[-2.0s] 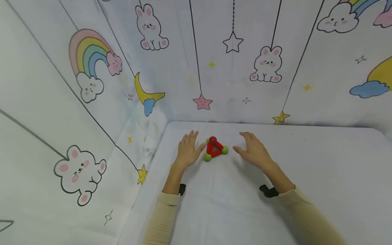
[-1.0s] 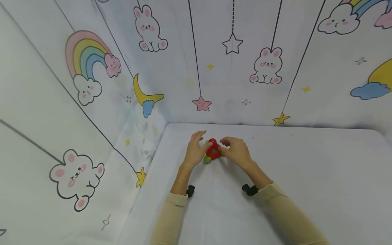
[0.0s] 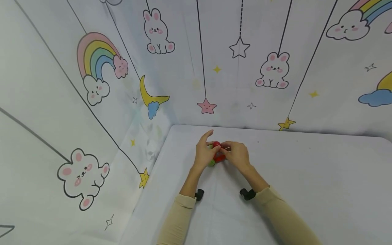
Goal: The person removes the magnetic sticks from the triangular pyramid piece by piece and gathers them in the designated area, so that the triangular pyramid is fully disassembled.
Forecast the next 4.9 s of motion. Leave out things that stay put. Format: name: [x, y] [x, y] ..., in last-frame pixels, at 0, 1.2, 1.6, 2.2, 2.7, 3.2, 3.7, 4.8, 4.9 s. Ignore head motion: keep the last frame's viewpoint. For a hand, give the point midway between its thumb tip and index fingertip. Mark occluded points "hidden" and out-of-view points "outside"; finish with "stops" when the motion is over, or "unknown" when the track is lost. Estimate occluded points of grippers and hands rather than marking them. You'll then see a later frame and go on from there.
red and green magnetic stick pyramid: [219, 156] [219, 155] [222, 155] [223, 155] [225, 155] [227, 155] stops
red magnetic ball: [216, 144] [214, 144] [210, 144] [206, 146] [204, 149] [205, 152] stops
left hand: [218, 138] [214, 138] [209, 138] [203, 141] [204, 144] [203, 146] stops
right hand: [221, 147] [230, 148] [239, 148] [249, 152] [254, 155] [256, 159] [252, 151] [211, 149] [210, 150]

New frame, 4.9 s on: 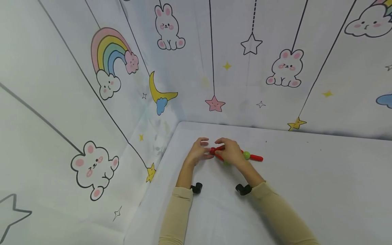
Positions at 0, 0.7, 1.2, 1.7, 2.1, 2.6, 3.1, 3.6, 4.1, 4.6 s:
red and green magnetic stick pyramid: [236, 154] [243, 155] [243, 155] [244, 157] [244, 158] stops
red magnetic ball: [213, 151] [217, 154] [217, 153] [217, 154] [216, 154] [214, 152] [205, 140] [201, 133] stops
red magnetic stick: [219, 157] [221, 157] hidden hidden hidden hidden hidden [227, 162] stops
red magnetic stick: [220, 148] [222, 152] [222, 151] [222, 152] [222, 153] [224, 153] stops
left hand: [211, 145] [217, 148] [218, 148] [218, 148] [217, 148] [214, 146] [203, 135] [200, 129] stops

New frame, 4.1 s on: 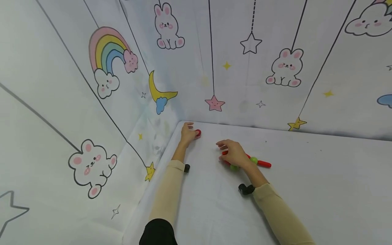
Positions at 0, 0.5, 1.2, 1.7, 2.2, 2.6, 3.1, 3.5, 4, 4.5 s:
red and green magnetic stick pyramid: [246, 158] [245, 160] [238, 161] stops
left hand: [196, 128] [197, 128] [196, 128] [198, 126] [211, 139] [222, 149] stops
right hand: [219, 151] [220, 151] [228, 149] [232, 154] [231, 160] stops

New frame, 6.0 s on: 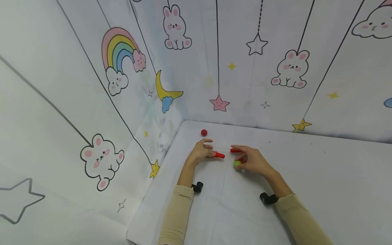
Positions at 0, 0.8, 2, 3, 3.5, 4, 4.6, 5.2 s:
red magnetic stick: [219, 155] [203, 145] [199, 142] stops
left hand: [215, 148] [199, 138] [194, 136] [194, 136] [197, 132] [214, 135] [234, 146] [233, 148]
right hand: [235, 158] [235, 158] [235, 159] [240, 150] [247, 144] [248, 143] [245, 144] [245, 145]

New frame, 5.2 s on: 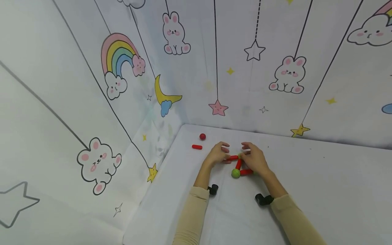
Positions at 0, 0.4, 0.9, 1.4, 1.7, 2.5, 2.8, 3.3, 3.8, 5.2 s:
red magnetic stick: [233, 158] [232, 158] [233, 158] [233, 157] [225, 154] [206, 152] [201, 152] [197, 150] stops
left hand: [232, 152] [232, 152] [231, 152] [230, 150] [222, 147] [201, 145] [196, 144] [191, 142] stops
right hand: [243, 149] [242, 150] [244, 151] [243, 151] [244, 150] [245, 151] [245, 151] [245, 151] [244, 151] [243, 159]

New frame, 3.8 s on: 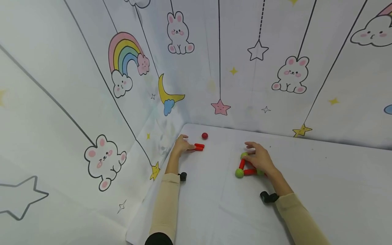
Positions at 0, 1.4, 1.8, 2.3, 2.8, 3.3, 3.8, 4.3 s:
red and green magnetic stick pyramid: [247, 167] [247, 167] [247, 166] [243, 165] [239, 165] stops
left hand: [192, 142] [193, 141] [196, 139] [211, 141] [228, 153] [235, 161] stops
right hand: [247, 151] [245, 158] [244, 162] [240, 162] [237, 162] stops

